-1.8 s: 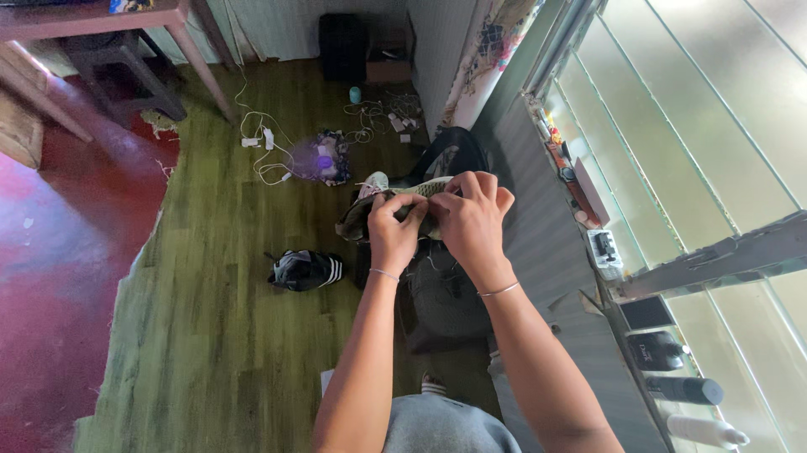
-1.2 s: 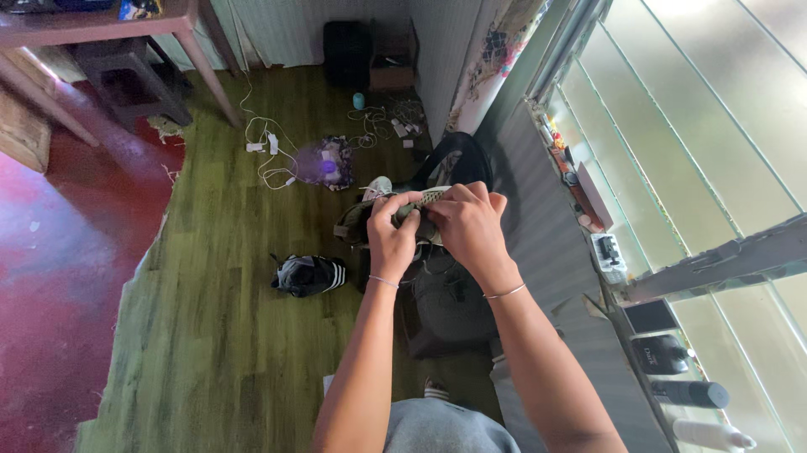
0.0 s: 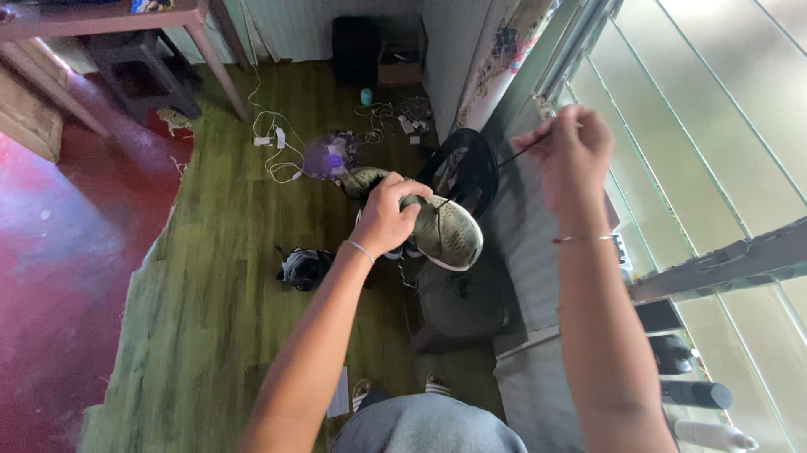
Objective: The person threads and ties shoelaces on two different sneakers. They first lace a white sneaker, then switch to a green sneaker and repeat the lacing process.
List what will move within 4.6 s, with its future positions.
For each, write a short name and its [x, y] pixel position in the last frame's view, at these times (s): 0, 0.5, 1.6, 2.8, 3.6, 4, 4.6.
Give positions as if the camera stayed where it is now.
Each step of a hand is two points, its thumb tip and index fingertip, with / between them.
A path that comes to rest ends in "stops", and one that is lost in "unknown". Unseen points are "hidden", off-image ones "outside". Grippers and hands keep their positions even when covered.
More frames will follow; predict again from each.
olive green sneaker: [419, 216] [403, 221] [404, 215] [416, 185] [445, 204] stops
black shoelace: [485, 172] [490, 197] [456, 199] [434, 204] [458, 203] [470, 202] [483, 158]
left hand: [415, 208]/[426, 196] [402, 209]/[417, 202] [395, 195]/[406, 187] [413, 183]/[407, 166] [444, 196]/[444, 170] [447, 200]/[442, 184] [437, 207]/[433, 190]
right hand: [567, 107]/[557, 116] [638, 128]/[629, 132] [497, 165]/[491, 163] [452, 219]/[451, 211] [461, 186]/[458, 177] [484, 174]/[485, 167] [546, 113]/[540, 102]

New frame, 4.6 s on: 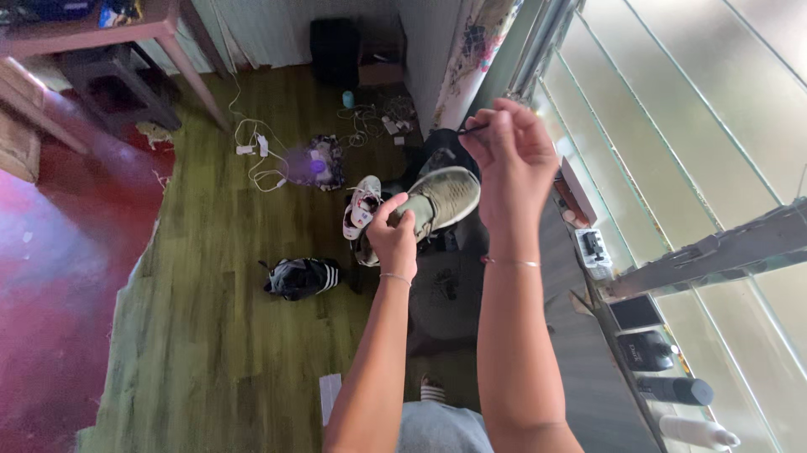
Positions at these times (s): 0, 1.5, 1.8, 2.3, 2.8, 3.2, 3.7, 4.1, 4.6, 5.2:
olive green sneaker: [419, 211] [397, 191] [407, 194] [425, 188] [433, 220] [422, 259] [394, 264] [403, 258] [411, 268] [416, 245]
black shoelace: [444, 164] [399, 186] [414, 188] [425, 184] [435, 200] [421, 230] [461, 235] [407, 240] [401, 252] [409, 238]
left hand: [411, 213]/[406, 195] [388, 207]/[384, 185] [398, 208]/[398, 190] [407, 206]/[411, 154] [419, 228]/[433, 181] [413, 240]/[405, 229] [374, 251]/[364, 260] [378, 247]/[377, 230] [394, 260]/[398, 232] [395, 218]/[390, 212]
right hand: [504, 116]/[498, 105] [411, 228]/[417, 194] [421, 223]/[429, 192] [464, 213]/[452, 174] [477, 227]/[449, 179] [463, 243]/[435, 200] [491, 205]/[481, 196] [422, 227]/[421, 212] [415, 246]/[408, 236] [445, 231]/[438, 217]

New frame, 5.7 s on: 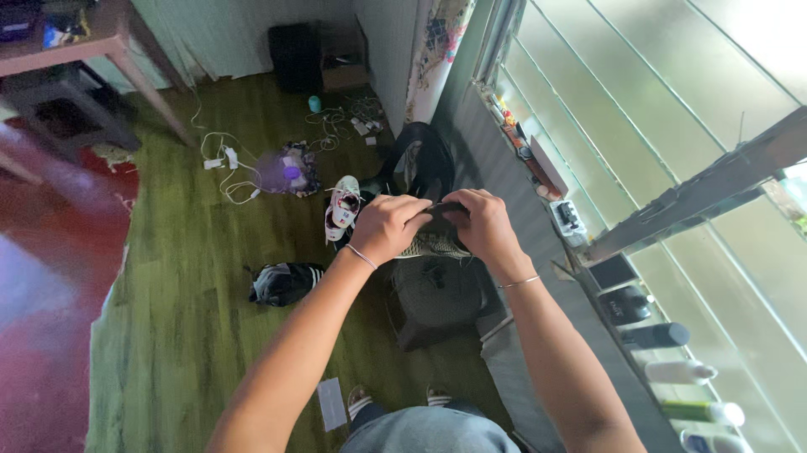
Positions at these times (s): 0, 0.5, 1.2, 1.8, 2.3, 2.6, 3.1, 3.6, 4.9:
olive green sneaker: [435, 233] [472, 239] [468, 241] [452, 208] [440, 179] [436, 190] [397, 208] [375, 182] [364, 188]
black shoelace: [434, 208] [500, 217] [469, 215] [439, 210] [432, 200] [427, 206] [421, 214] [415, 203] [408, 213]
left hand: [428, 217]/[427, 203] [454, 216]/[453, 212] [456, 220]/[454, 220] [426, 211]/[419, 209] [431, 237]/[424, 208] [418, 224]/[419, 213] [395, 213]/[415, 207] [400, 205]/[391, 187] [392, 219]/[364, 192]
right hand: [448, 216]/[446, 202] [530, 188]/[517, 172] [487, 209]/[486, 200] [451, 208]/[447, 202] [435, 203]/[437, 192] [436, 200]/[434, 197] [427, 212]/[422, 201] [424, 203]/[421, 198] [414, 216]/[408, 218]

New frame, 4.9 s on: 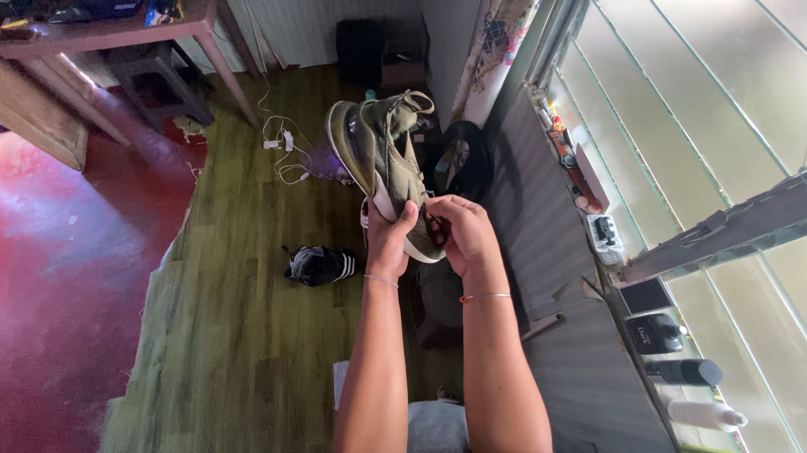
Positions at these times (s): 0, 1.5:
olive green sneaker: [391, 170] [407, 152]
left hand: [413, 203]/[391, 175] [408, 176]/[396, 158]
right hand: [434, 203]/[429, 204] [425, 189]/[423, 193]

